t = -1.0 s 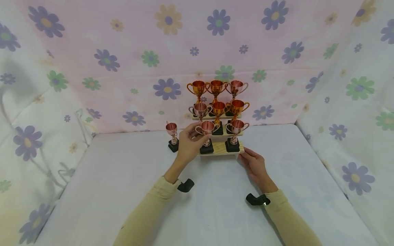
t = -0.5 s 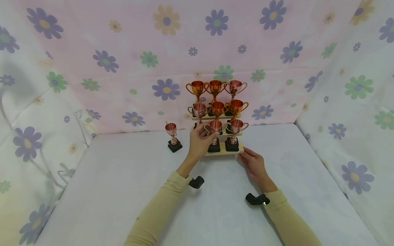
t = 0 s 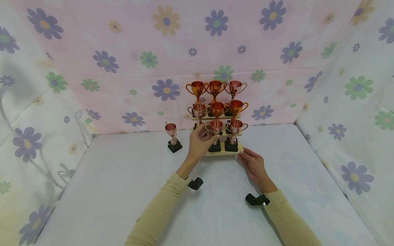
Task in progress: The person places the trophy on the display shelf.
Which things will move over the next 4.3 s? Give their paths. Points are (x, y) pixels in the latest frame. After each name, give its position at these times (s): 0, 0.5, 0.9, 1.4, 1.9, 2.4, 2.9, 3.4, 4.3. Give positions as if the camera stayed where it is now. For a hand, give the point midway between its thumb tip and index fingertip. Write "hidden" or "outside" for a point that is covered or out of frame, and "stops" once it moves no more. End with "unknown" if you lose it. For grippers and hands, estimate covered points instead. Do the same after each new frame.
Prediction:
small rose-gold trophy with black base: (173, 137) (173, 137) (173, 137) (173, 137) (174, 139) (171, 139) (176, 139) (193, 140) (199, 137)
left hand: (211, 129) (191, 146) (165, 142) (160, 128) (168, 130) (166, 132) (170, 130) (189, 131) (196, 130)

